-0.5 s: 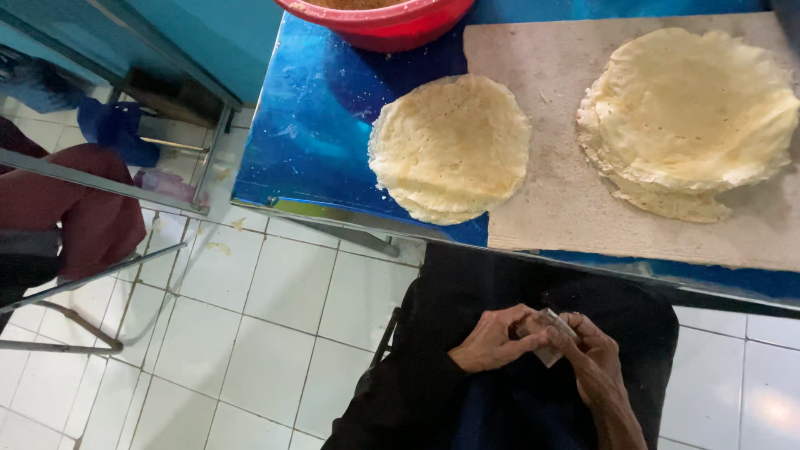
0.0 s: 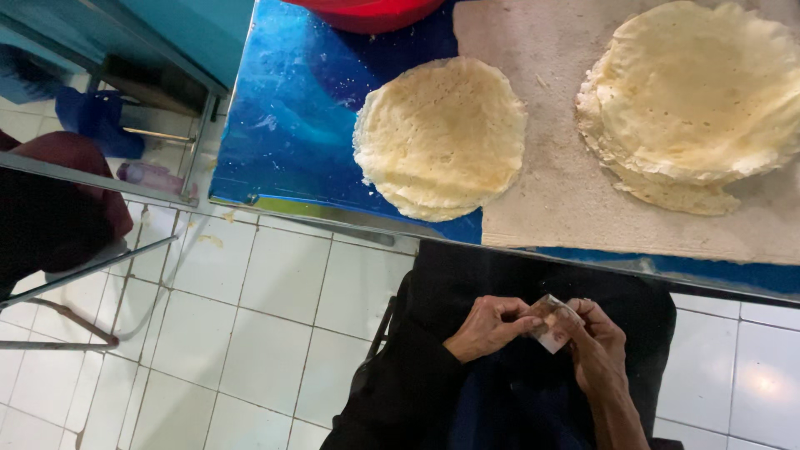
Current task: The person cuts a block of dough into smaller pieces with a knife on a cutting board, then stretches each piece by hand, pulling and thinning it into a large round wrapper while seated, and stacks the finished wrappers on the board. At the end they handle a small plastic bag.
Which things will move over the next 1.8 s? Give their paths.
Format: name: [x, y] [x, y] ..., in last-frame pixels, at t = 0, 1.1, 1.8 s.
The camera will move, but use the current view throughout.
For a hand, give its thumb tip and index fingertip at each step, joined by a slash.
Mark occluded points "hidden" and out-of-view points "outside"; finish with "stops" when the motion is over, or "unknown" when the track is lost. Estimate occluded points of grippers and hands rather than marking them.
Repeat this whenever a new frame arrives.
small clear plastic bag: [552, 323] [550, 315] [596, 300]
left hand: [537, 321]/[535, 320] [553, 305]/[552, 313] [544, 293]/[544, 288]
right hand: [559, 303]/[558, 300] [558, 291]/[546, 287] [616, 282]/[595, 291]

